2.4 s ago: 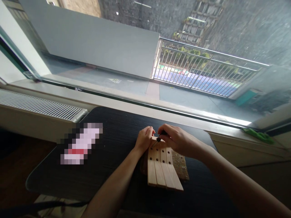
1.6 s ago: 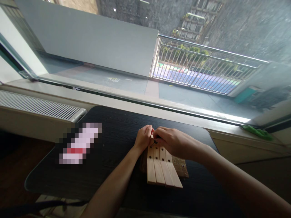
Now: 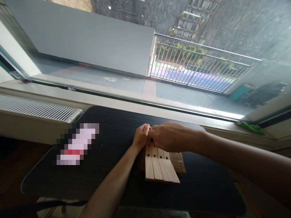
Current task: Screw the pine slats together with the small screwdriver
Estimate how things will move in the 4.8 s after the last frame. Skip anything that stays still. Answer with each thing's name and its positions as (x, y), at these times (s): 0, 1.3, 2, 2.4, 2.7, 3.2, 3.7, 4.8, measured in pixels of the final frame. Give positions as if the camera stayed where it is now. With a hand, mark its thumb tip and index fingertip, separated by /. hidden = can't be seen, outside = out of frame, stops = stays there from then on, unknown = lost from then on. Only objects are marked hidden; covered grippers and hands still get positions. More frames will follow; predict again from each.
right hand: (155, 140)/(151, 138) (151, 140)/(151, 136) (152, 139)/(155, 136) (159, 139)/(149, 138) (160, 140)/(147, 139) (155, 141)/(151, 137) (160, 138)/(152, 139) (164, 139)/(156, 141)

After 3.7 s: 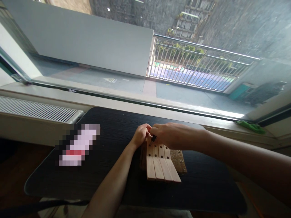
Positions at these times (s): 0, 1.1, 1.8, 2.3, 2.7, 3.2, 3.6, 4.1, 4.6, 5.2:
small black screwdriver: (154, 138) (154, 139) (153, 137) (153, 136) (154, 134) (155, 133) (155, 135) (155, 133) (158, 133) (159, 132)
left hand: (149, 129)/(151, 132) (154, 141)/(154, 141) (154, 140)/(154, 141) (154, 139)/(155, 140) (156, 139)/(155, 140) (156, 139)/(157, 139) (154, 139)/(154, 138) (154, 139)/(156, 139) (155, 139)/(158, 138) (155, 137)/(159, 134)
right hand: (161, 138)/(153, 139) (165, 139)/(157, 141) (160, 138)/(155, 139) (159, 137)/(156, 139) (157, 136)/(157, 136) (157, 135)/(158, 134) (157, 136)/(153, 136) (158, 137)/(148, 128) (161, 135)/(153, 125) (163, 132)/(156, 126)

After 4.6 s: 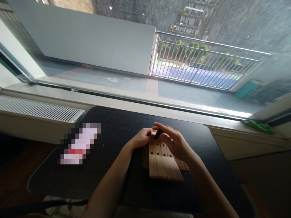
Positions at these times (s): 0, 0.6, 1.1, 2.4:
right hand: (162, 135)/(153, 125) (163, 133)/(156, 126) (164, 133)/(157, 125) (162, 135)/(165, 141)

